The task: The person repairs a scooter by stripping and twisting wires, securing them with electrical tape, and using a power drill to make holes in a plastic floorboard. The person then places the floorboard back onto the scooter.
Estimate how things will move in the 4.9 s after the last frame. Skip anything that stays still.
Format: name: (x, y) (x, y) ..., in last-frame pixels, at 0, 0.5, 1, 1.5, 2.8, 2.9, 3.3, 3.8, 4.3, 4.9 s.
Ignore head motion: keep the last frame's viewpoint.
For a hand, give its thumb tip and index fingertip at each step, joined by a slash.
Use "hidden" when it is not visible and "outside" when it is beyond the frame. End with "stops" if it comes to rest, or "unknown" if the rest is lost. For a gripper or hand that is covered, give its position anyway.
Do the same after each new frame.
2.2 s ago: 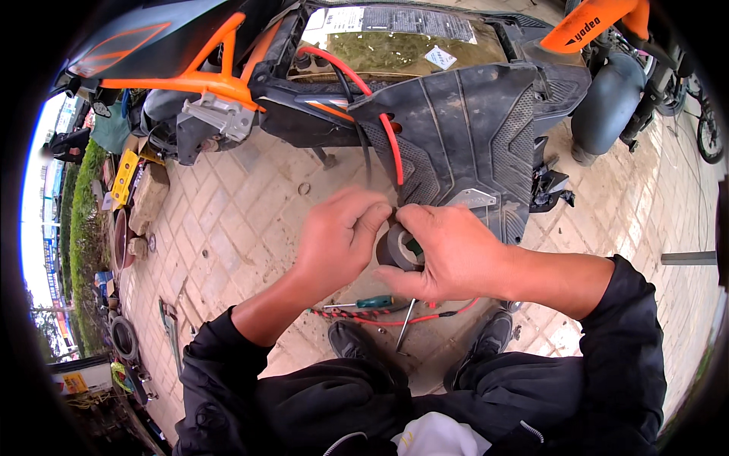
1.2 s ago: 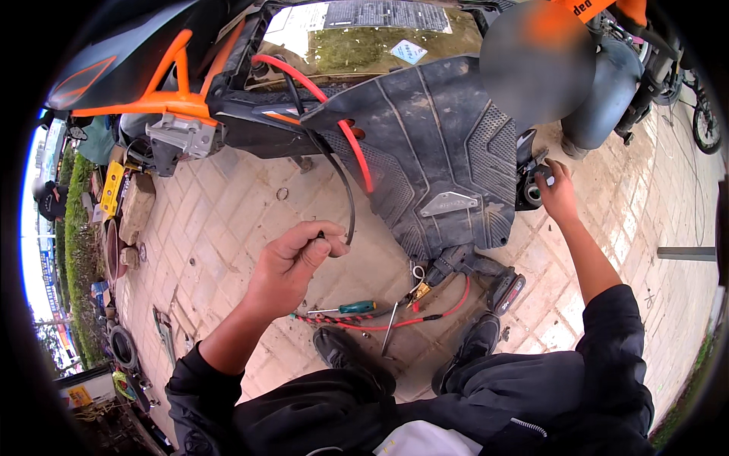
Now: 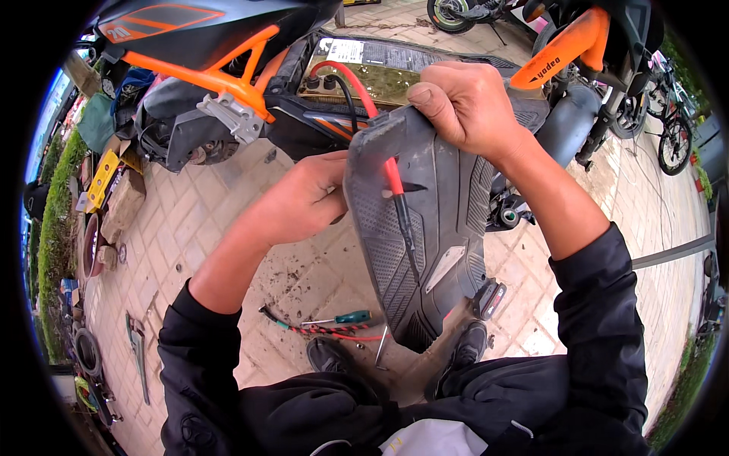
black plastic scooter floorboard: (419, 222) (399, 227) (395, 228) (412, 184) (425, 121) (432, 124) (424, 132) (416, 112) (411, 116) (412, 108)
thick red battery cable: (391, 171) (391, 171) (391, 171) (432, 107) (389, 105) (389, 105) (397, 60) (422, 63) (422, 63) (405, 84)
thick black battery cable: (349, 108) (399, 146) (402, 164) (420, 115) outside outside (361, 70) (405, 95) (405, 95) (498, 98)
left hand: (360, 189)/(380, 178) (331, 157)/(358, 148) (374, 158)/(386, 157) (360, 90)/(375, 109) (306, 49)/(329, 52) (304, 59)/(326, 59) (303, 70)/(323, 70) (298, 71)/(314, 70) (299, 73)/(298, 72) (493, 129)/(475, 114)
right hand: (397, 100)/(429, 105) (383, 86)/(395, 90) (391, 217)/(427, 162) (483, 121)/(500, 118) unknown

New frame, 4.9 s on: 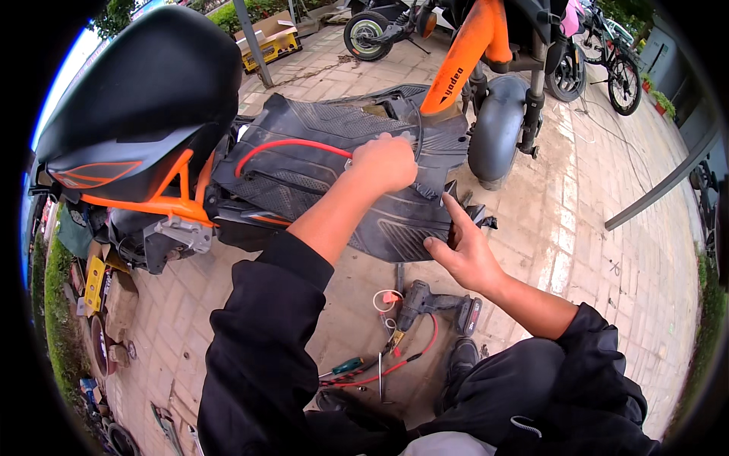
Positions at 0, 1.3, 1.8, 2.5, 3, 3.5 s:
black plastic scooter floorboard: (336, 169) (310, 143) (307, 150) stops
thick red battery cable: (325, 147) (282, 189) stops
thick black battery cable: (417, 128) (290, 219) stops
left hand: (413, 167)/(394, 157) (240, 206)/(221, 177) (231, 206)/(214, 168) (233, 225)/(224, 172) (237, 229)/(226, 177) (246, 222)/(225, 180)
right hand: (427, 242)/(444, 199) (438, 107)/(431, 106) (434, 114)/(427, 111) (434, 117)/(430, 109) (433, 126)/(438, 114) (425, 144)/(436, 118)

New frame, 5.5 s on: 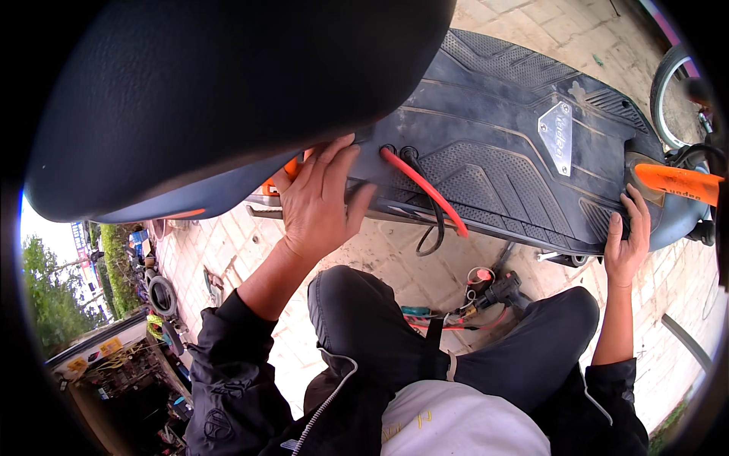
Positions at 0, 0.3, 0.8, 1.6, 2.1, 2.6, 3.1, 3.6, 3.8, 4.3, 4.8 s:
black plastic scooter floorboard: (496, 139) (492, 143) (486, 146) (499, 134) (496, 138) (497, 131) (496, 128) (492, 122) (492, 127) (491, 134) (491, 138)
left hand: (365, 185)/(350, 147) (367, 180)/(342, 120) (366, 204)/(366, 182) (360, 187)/(361, 165) (364, 187)/(362, 158) (381, 189)/(364, 153) (376, 189)/(360, 154) (371, 195)/(356, 160) (368, 196)/(356, 162) (366, 197)/(354, 162) (369, 192)/(361, 163)
right hand: (616, 212)/(625, 195) (501, 221)/(500, 173) (463, 191)/(443, 148) (458, 182)/(437, 145) (453, 198)/(436, 153) (501, 205)/(502, 170) (495, 207)/(501, 173) (493, 215)/(499, 178) (494, 216)/(500, 180) (496, 213)/(500, 176) (495, 209)/(500, 173)

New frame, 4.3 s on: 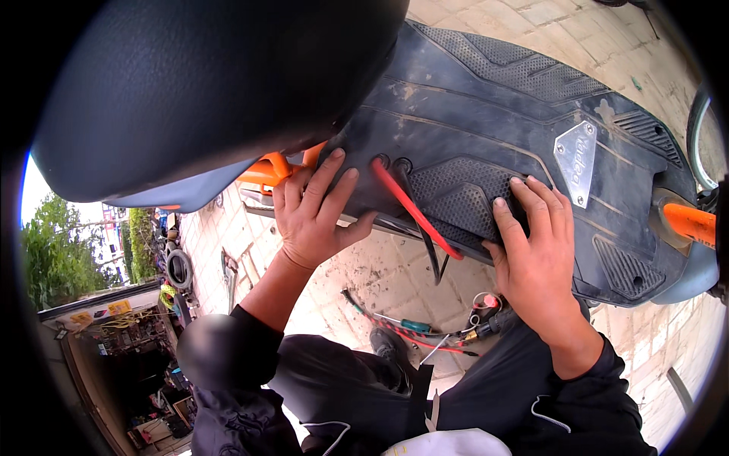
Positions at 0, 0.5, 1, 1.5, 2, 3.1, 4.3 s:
left hand: (365, 208)/(351, 171) (367, 203)/(358, 173) (351, 188)/(358, 169) (361, 196)/(364, 173) (363, 220)/(364, 171) (372, 220)/(355, 171) (373, 223)/(364, 180)
right hand: (498, 243)/(505, 203) (497, 239)/(506, 199) (495, 235)/(505, 197) (516, 245)/(532, 203) (560, 255)/(578, 225) stops

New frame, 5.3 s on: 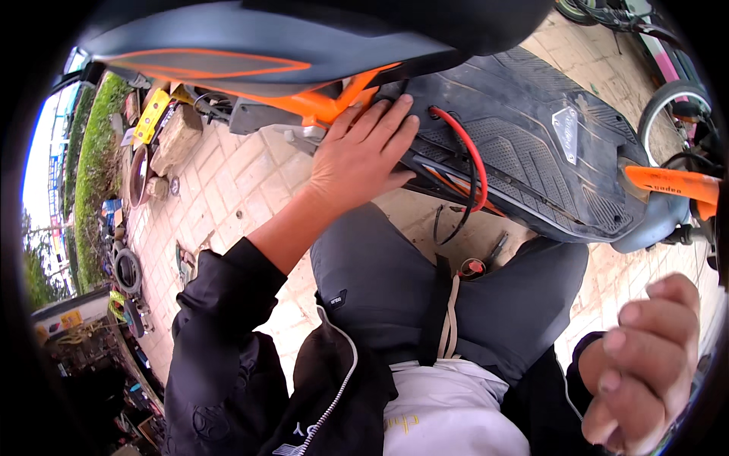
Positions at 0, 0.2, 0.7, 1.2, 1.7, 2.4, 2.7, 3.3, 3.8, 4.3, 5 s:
black plastic scooter floorboard: (518, 135) (505, 135) (522, 129) (508, 126) (512, 125) (515, 130) (522, 127) (525, 122) (528, 123) (571, 159) (608, 298)
left hand: (401, 173)/(411, 124) (398, 174)/(419, 133) (398, 172)/(421, 131) (388, 174)/(406, 135) (391, 175)/(409, 131) (399, 178)/(416, 136) (403, 176)/(424, 128) (415, 139)/(413, 102) (420, 135)/(407, 88) (434, 151)/(413, 92) (422, 154)/(416, 114)
right hand: (604, 347)/(610, 354) (605, 389)/(593, 421) (492, 66)/(495, 46) (460, 58)/(476, 39) (459, 62)/(474, 40) unknown

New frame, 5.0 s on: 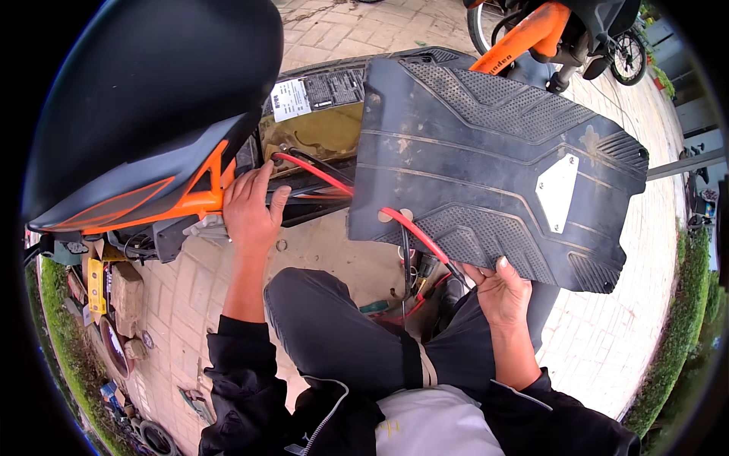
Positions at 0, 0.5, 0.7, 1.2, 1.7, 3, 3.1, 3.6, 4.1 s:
black plastic scooter floorboard: (496, 177) (540, 212) (565, 215) (575, 207) (530, 225) (372, 277) (391, 271) (477, 273) (485, 264)
cordless drill with step bit: (450, 285) (450, 285) (450, 285) (450, 285) (450, 285) (468, 262) (492, 259) (556, 288) (542, 277)
left hand: (286, 186)/(267, 163) (269, 181)/(257, 168) (271, 184)/(260, 167) (543, 235)/(532, 226) (502, 225)/(501, 216) (323, 294)/(324, 286) (345, 280)/(345, 271) (486, 226)/(476, 228) (483, 239)/(479, 215)
right hand: (504, 255)/(494, 233) (558, 281)/(549, 262) (584, 276)/(575, 259) (577, 258)/(571, 243) (528, 289)/(504, 275) (478, 262)/(472, 252) (500, 260)/(496, 250) (535, 305)/(535, 294) (524, 290)/(525, 279)

